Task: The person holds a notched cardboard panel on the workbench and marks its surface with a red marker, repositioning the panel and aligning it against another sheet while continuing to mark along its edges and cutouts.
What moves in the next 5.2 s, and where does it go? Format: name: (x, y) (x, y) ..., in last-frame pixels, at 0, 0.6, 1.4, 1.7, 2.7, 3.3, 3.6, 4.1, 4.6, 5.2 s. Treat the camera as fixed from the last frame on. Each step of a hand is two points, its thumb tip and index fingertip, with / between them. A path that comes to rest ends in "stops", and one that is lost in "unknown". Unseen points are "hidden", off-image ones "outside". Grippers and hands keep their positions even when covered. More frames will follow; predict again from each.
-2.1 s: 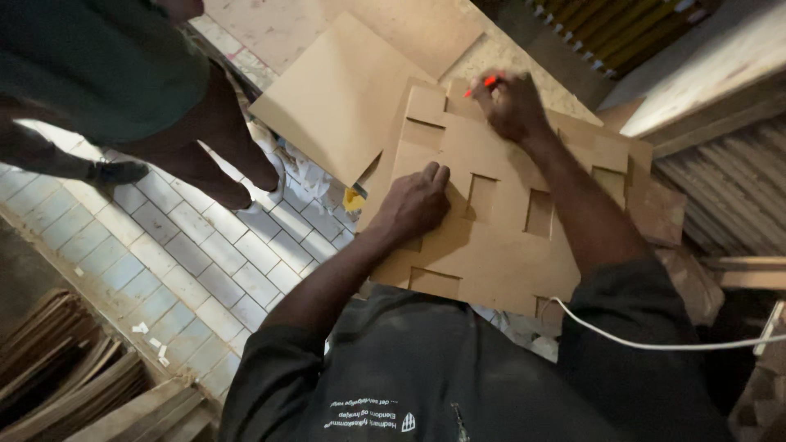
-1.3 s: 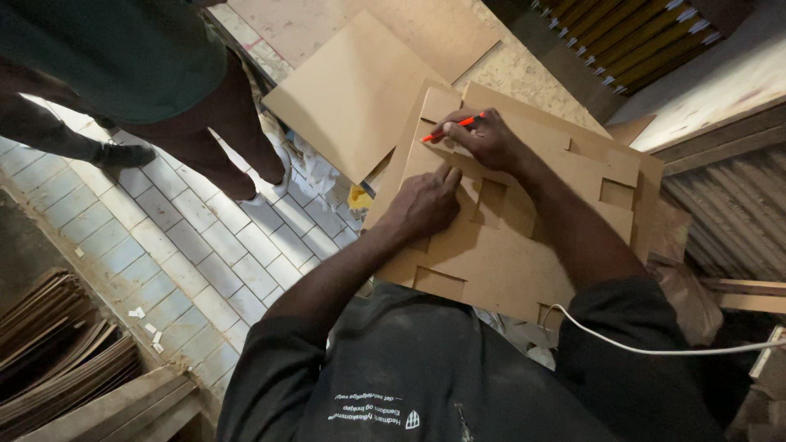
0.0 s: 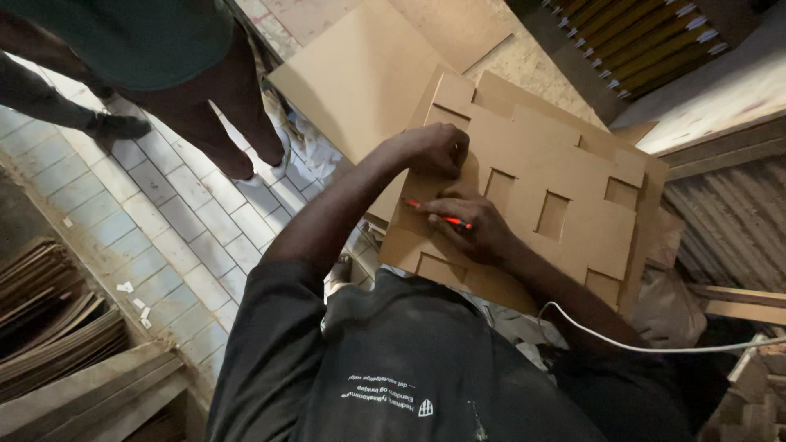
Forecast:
red marker pencil: (442, 216) (439, 221) (469, 232) (443, 279) (456, 271) (527, 234) (515, 180) (527, 199) (513, 202) (565, 199)
notched cardboard panel: (523, 203) (524, 203) (523, 203) (520, 204) (518, 205) (516, 201) (513, 199) (516, 197) (514, 195) (503, 198)
left hand: (454, 174)/(453, 162) (458, 169)/(458, 161) (458, 168)/(456, 159) (453, 171)/(452, 160) (452, 172)/(451, 160) (459, 177)/(470, 141) (462, 182)/(470, 137) (465, 182)/(471, 140) (461, 182)/(466, 141) (483, 222)/(461, 161)
right hand: (430, 218)/(421, 207) (430, 223)/(421, 219) (449, 229)/(454, 222) (430, 273)/(431, 270) (442, 267)/(442, 263) (498, 237)/(495, 240) (515, 176)/(502, 173) (511, 201)/(517, 210) (507, 199)/(498, 207) (565, 193)/(555, 192)

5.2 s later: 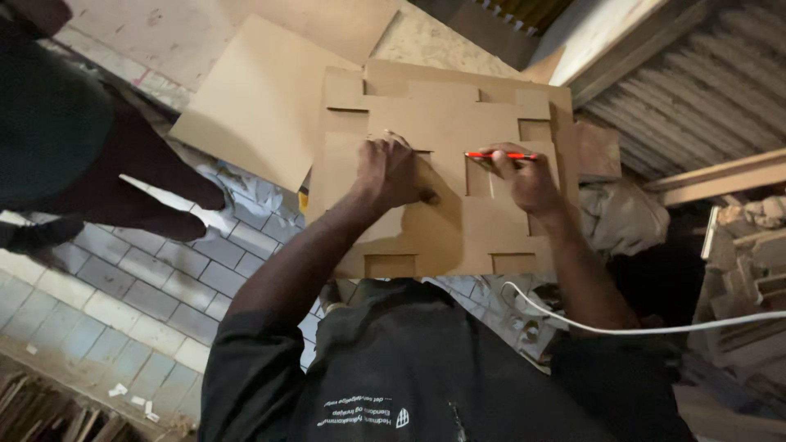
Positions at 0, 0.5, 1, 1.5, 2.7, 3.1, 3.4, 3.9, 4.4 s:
red marker pencil: (502, 156) (506, 154) (500, 157) (508, 169) (501, 90) (508, 89) (539, 72) (543, 90) (559, 113)
left hand: (435, 205)/(394, 154) (427, 203)/(435, 145) stops
right hand: (499, 150)/(491, 152) (499, 151)/(499, 147) (490, 153)/(493, 161) (486, 181)/(496, 179) (492, 82)/(489, 82) (497, 77)/(489, 86) (520, 69)/(528, 77) (534, 76)/(528, 95) (553, 103)/(549, 109)

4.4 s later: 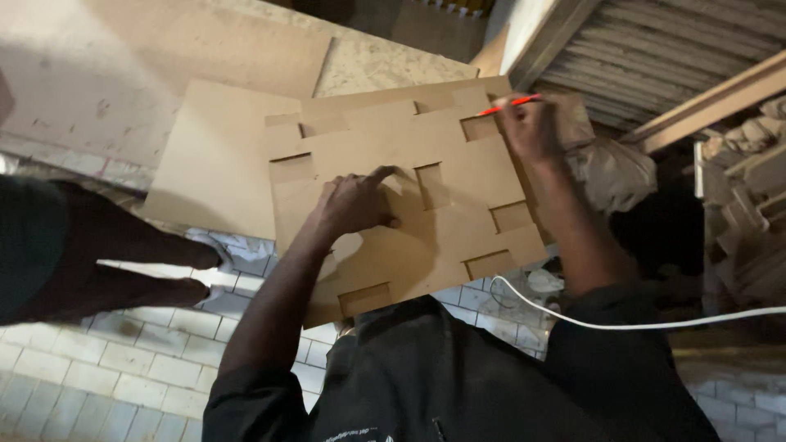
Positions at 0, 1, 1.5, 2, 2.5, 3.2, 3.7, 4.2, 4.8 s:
red marker pencil: (511, 104) (534, 107) (528, 184) (532, 203) (544, 202) (530, 216) (515, 260) (542, 275) (556, 228)
left hand: (398, 227)/(393, 171) (393, 226)/(390, 168) (395, 227)/(389, 168) (393, 229)/(386, 168) (392, 227)/(387, 167) (392, 227)/(387, 166) (393, 228)/(389, 171) (394, 230)/(389, 170) (209, 229)/(210, 217)
right hand: (501, 97)/(500, 102) (529, 95)/(519, 104) (542, 185)/(522, 178) (523, 201)/(521, 203) (534, 198)/(530, 200) (518, 211)/(509, 221) (506, 258)/(500, 267) (518, 274)/(519, 275) (539, 231)/(533, 245)

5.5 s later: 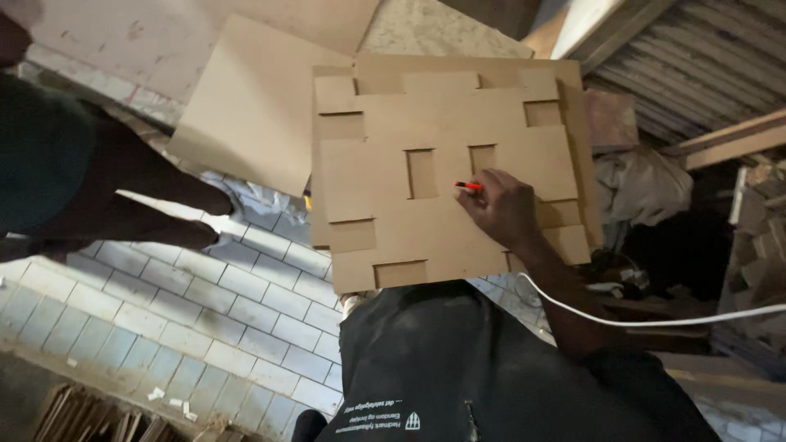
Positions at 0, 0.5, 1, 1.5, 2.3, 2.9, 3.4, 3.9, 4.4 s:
red marker pencil: (469, 187) (467, 187) (474, 186) (476, 185) (487, 218) (509, 179) (503, 175) (499, 164) (554, 42)
notched cardboard panel: (451, 173) (451, 173) (451, 173) (451, 173) (451, 169) (481, 136) (477, 128) (479, 120) (488, 75)
plain brown board: (574, 108) (574, 108) (574, 108) (574, 108) (568, 101) (420, 190) (344, 170) (91, 110) (269, 48)
left hand: (335, 374)/(334, 386) (322, 405)/(324, 417) (320, 417)/(324, 431) (345, 368)/(345, 382) (329, 238)/(343, 248) (284, 187)/(291, 203) (223, 150)/(223, 161) outside (93, 135)/(107, 148)
right hand: (457, 192)/(479, 191) (457, 192)/(477, 191) (461, 195)/(484, 195) (460, 192)/(482, 183) (482, 284)/(477, 193) (503, 241)/(497, 169) (493, 237)/(495, 160) (482, 201)/(489, 151) (523, 45)/(537, 24)

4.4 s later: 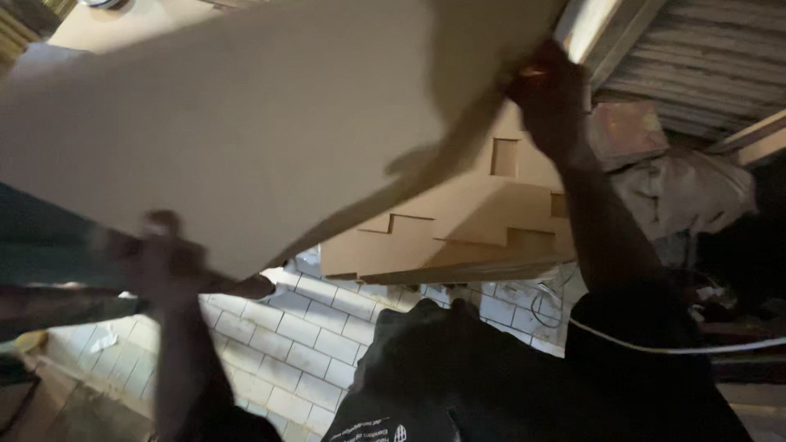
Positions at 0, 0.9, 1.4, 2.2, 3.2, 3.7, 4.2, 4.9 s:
red marker pencil: (531, 74) (574, 202) (585, 196) (597, 157) outside outside (604, 414) hidden
plain brown board: (282, 129) (405, 188) (414, 190) (382, 176) (777, 378) (605, 414) (557, 395) (537, 332)
left hand: (147, 222)/(160, 230) (280, 223)/(261, 218) (284, 224)/(262, 217) (283, 220)/(281, 231) (390, 182)/(382, 172) (372, 180)/(364, 180) (380, 179)/(369, 184) (380, 174)/(369, 183)
right hand: (501, 83)/(509, 62) (556, 175)/(572, 171) (563, 175)/(576, 173) (535, 177)/(548, 141) outside (647, 422)/(649, 428) (575, 379)/(585, 386) (509, 346)/(500, 349)

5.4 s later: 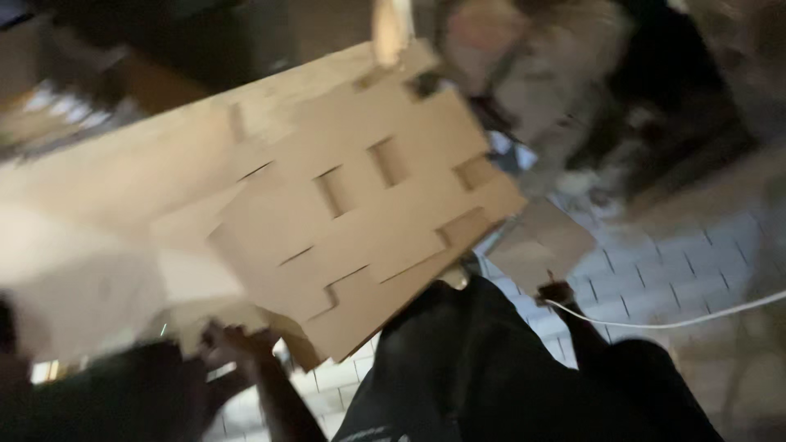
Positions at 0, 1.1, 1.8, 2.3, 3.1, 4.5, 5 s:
red marker pencil: hidden hidden (661, 182) (612, 81) outside hidden hidden
plain brown board: hidden (153, 321) outside (142, 273) (682, 223) (628, 272) (557, 262)
left hand: (205, 311)/(208, 320) (160, 335)/(169, 324) outside/(42, 429) (76, 419)/(85, 399) (424, 195)/(421, 182) (311, 235)/(308, 239) (297, 241)/(300, 236)
right hand: (536, 262)/(525, 265) (506, 298)/(510, 298) (622, 185)/(627, 180) (567, 91)/(572, 86) outside (593, 321)/(597, 314) (540, 302)/(536, 303)

